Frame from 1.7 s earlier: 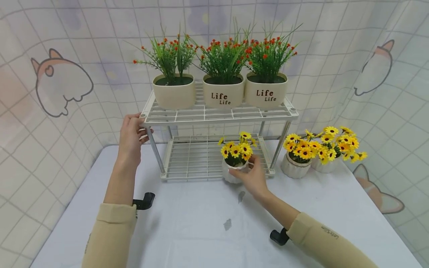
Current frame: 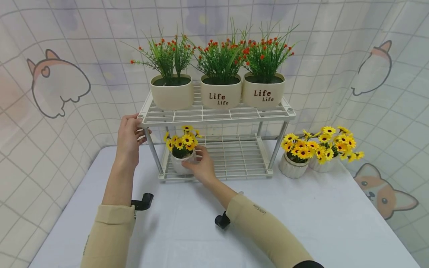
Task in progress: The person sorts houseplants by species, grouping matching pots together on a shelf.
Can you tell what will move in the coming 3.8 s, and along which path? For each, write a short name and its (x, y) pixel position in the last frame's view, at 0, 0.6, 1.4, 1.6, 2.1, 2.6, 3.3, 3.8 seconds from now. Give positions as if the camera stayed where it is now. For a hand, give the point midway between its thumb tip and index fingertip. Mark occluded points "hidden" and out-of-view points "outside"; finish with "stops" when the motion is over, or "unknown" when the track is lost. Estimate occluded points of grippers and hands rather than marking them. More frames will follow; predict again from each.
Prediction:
right hand: (189, 154) (194, 162) (238, 178) (252, 175) (290, 166) (296, 158) (296, 154) (296, 159)

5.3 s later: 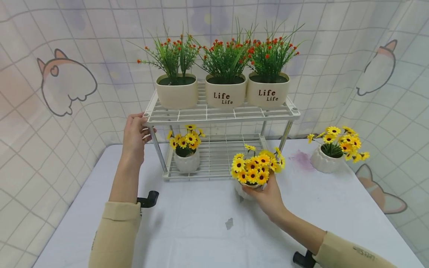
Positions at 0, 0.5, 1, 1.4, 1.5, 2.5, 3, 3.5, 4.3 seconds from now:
gold-banded white pot of yellow sunflowers: (253, 176) (238, 161) (230, 154) (224, 151) stops
right hand: (249, 172) (235, 159) (230, 158) (225, 154) (224, 153) (241, 168) (284, 164) (323, 158) (330, 151)

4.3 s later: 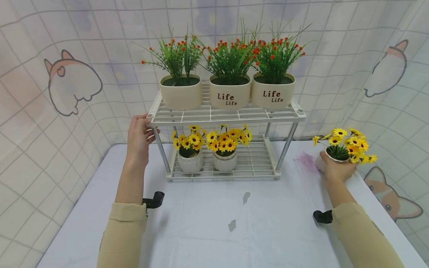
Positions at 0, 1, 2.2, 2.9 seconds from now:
ribbed white pot of yellow sunflowers: (339, 153) (338, 159) (286, 178) (266, 160)
right hand: (336, 153) (333, 159) (283, 178) (262, 160)

